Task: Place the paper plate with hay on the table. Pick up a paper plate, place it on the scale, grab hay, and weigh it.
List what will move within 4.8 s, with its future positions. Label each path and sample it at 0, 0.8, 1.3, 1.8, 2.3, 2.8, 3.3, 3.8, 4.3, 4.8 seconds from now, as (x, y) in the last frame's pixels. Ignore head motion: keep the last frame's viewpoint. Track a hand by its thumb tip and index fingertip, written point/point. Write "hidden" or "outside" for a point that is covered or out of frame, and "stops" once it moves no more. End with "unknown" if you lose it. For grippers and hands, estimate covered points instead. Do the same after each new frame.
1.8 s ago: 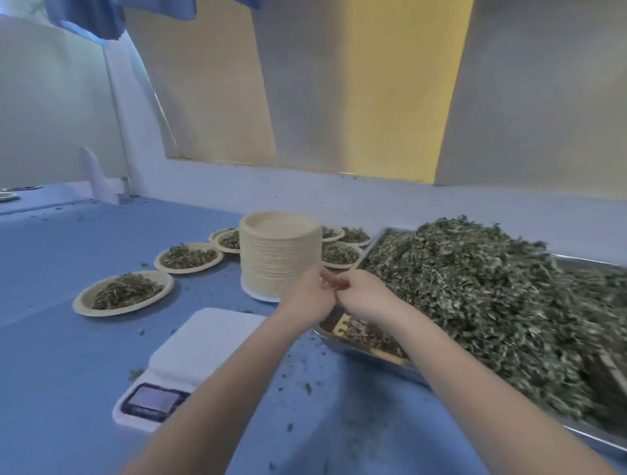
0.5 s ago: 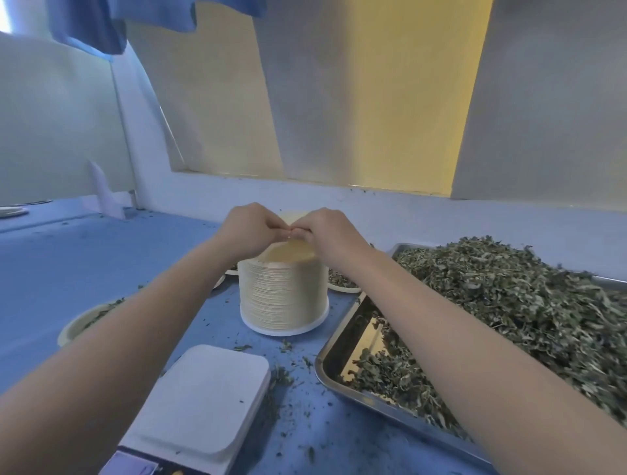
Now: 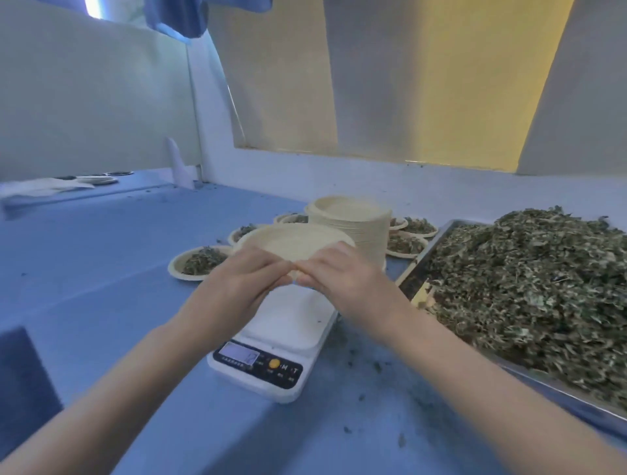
beige paper plate: (295, 248) (283, 308) stops
handful of dried green hay: hidden hidden hidden hidden hidden (473, 324) (483, 320) (352, 248) (285, 304) (285, 304)
left hand: (290, 271)/(290, 269) (211, 283)/(225, 283) (203, 302)/(217, 300) (328, 289)/(339, 273) (486, 347)/(458, 295) (457, 346)/(452, 290) (474, 332)/(480, 306) (339, 271)/(348, 259) (273, 291)/(285, 244) (237, 278)/(249, 260)
right hand: (300, 273)/(302, 267) (278, 286)/(272, 280) (299, 285)/(291, 289) (334, 283)/(320, 269) (534, 377)/(535, 322) (489, 354)/(475, 305) (473, 346)/(479, 322) (341, 277)/(336, 253) (276, 275)/(277, 254) (275, 271)/(272, 266)

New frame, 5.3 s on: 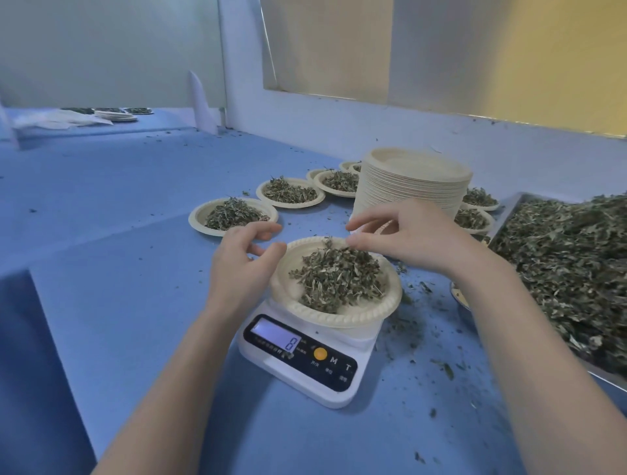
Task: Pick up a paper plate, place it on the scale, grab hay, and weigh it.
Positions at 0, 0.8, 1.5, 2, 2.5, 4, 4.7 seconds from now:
small tuft of dried hay: hidden (367, 210) (354, 224) (357, 226) (372, 214) (364, 225) (520, 313)
left hand: (282, 240)/(283, 225) (278, 244)/(283, 227) (289, 248)/(290, 231) (333, 250)/(327, 239) (298, 237)/(305, 232) (301, 242)/(309, 238) (523, 270)/(524, 256)
right hand: (342, 237)/(340, 228) (360, 198)/(363, 186) (348, 215)/(354, 199) (348, 216)/(349, 206) (356, 206)/(353, 200) (346, 223)/(342, 223) (531, 301)/(504, 254)

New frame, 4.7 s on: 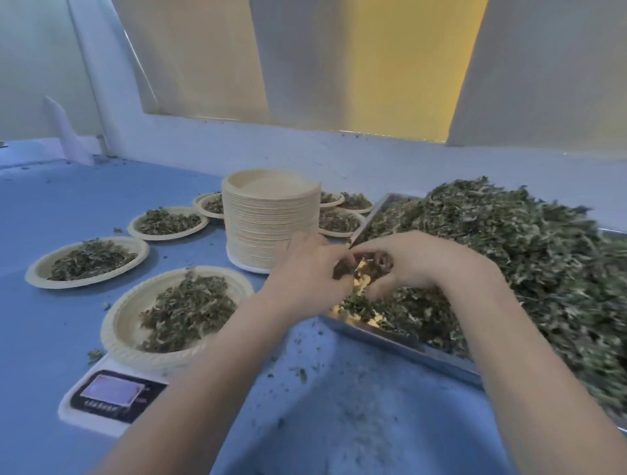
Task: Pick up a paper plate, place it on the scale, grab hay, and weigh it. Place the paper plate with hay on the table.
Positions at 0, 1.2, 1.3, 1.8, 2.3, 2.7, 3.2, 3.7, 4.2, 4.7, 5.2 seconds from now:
beige paper plate: (178, 315) (149, 304) (133, 298) outside outside stops
beige paper plate: (271, 184) (271, 184) (271, 184) (271, 184) (271, 184) (271, 184) (271, 184) (273, 182) (270, 177) (274, 169) (271, 153)
handful of dried green hay: (188, 311) (153, 297) (137, 291) outside outside stops
left hand: (353, 269)/(357, 256) (57, 325)/(81, 316) (40, 321)/(76, 318) outside outside outside (106, 215)/(137, 201) (245, 185)/(261, 190) (259, 173)/(264, 180) (258, 158)/(272, 164) (255, 143)/(267, 144)
right hand: (363, 293)/(346, 256) (167, 324)/(192, 243) (149, 321)/(173, 250) outside outside/(3, 282) outside (128, 222)/(114, 202) (261, 201)/(281, 210) (261, 177)/(286, 192) (277, 156)/(270, 167) (277, 144)/(272, 158)

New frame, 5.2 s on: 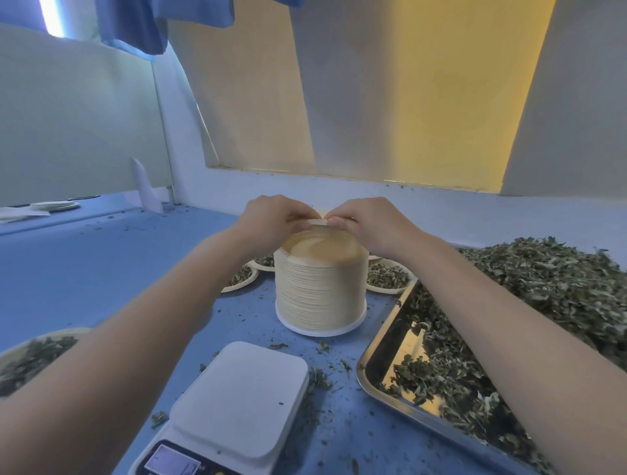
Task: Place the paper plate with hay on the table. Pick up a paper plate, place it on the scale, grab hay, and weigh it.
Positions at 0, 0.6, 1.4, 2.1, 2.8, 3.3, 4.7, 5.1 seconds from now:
beige paper plate: (321, 221) (242, 344) (239, 383) stops
left hand: (309, 218)/(319, 216) (208, 403)/(230, 383) (169, 378)/(188, 377) (138, 404)/(154, 390) (128, 398)/(142, 384) (127, 404)/(139, 388) (470, 405)/(444, 330) (478, 405)/(430, 307)
right hand: (328, 217)/(323, 228) (234, 394)/(231, 381) (226, 373)/(220, 370) (229, 384)/(220, 384) outside/(229, 378) outside/(219, 375) (492, 363)/(501, 321) (491, 310)/(487, 275)

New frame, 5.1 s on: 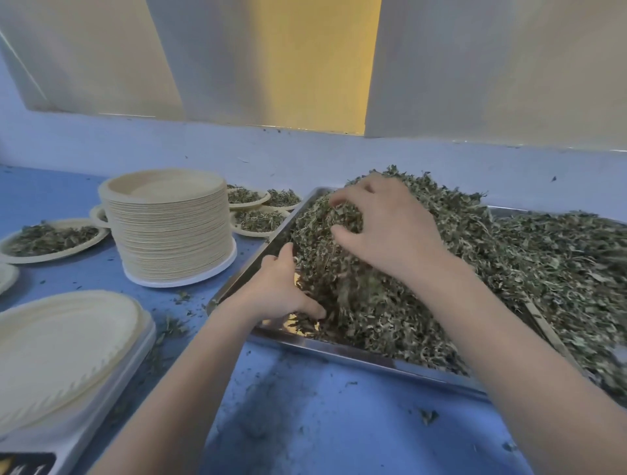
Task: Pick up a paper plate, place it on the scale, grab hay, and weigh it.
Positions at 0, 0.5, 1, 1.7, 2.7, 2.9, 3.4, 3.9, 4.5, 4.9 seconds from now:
handful of dried green hay: hidden hidden (312, 285) (329, 242) (38, 346) (38, 346) (38, 346) (31, 355) (31, 350) (31, 350)
left hand: (327, 314)/(291, 238) (327, 315)/(299, 231) (305, 325)/(295, 250) (325, 262)/(318, 205) outside outside outside outside (134, 271)/(162, 253) (259, 304)/(262, 290)
right hand: (327, 222)/(326, 192) (305, 261)/(302, 223) (314, 317)/(318, 255) (323, 213)/(326, 210) outside/(32, 283) (15, 262)/(28, 281) (30, 292)/(36, 298) (14, 302)/outside (170, 264)/(152, 262) (270, 298)/(267, 295)

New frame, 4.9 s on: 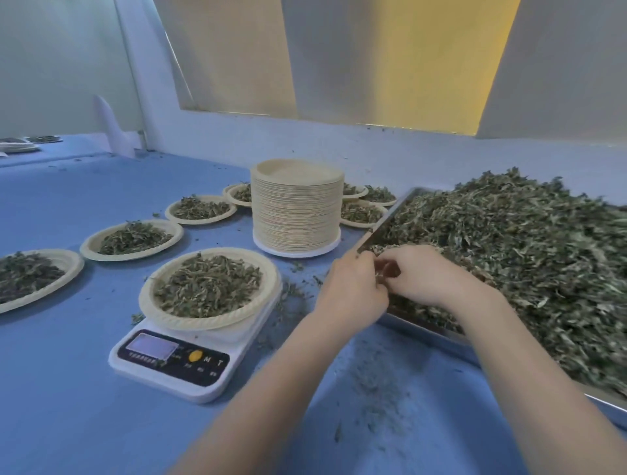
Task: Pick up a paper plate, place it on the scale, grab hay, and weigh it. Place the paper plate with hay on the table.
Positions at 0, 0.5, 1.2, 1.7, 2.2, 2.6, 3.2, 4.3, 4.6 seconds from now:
beige paper plate: (209, 288) (209, 288) (200, 284) (130, 250) (51, 237) (64, 245) (58, 244) stops
beige paper plate: (298, 173) (298, 173) (298, 173) (298, 173) (298, 173) (298, 173) (298, 173) (279, 129) (228, 199)
handful of dried green hay: (208, 285) (208, 285) (206, 282) (140, 250) (58, 238) (68, 245) (59, 243) stops
left hand: (372, 281)/(373, 270) (301, 250)/(309, 234) (146, 273)/(144, 251) (89, 252)/(65, 235) (4, 243)/outside (14, 251)/(10, 261) (121, 217)/(130, 199) (260, 131)/(276, 138) (203, 222)/(220, 223)
right hand: (380, 278)/(375, 276) (307, 250)/(294, 246) (217, 329)/(245, 239) (178, 280)/(195, 217) (106, 259)/(111, 216) (109, 263)/(117, 228) (130, 226)/(135, 185) (275, 132)/(287, 155) (219, 223)/(224, 227)

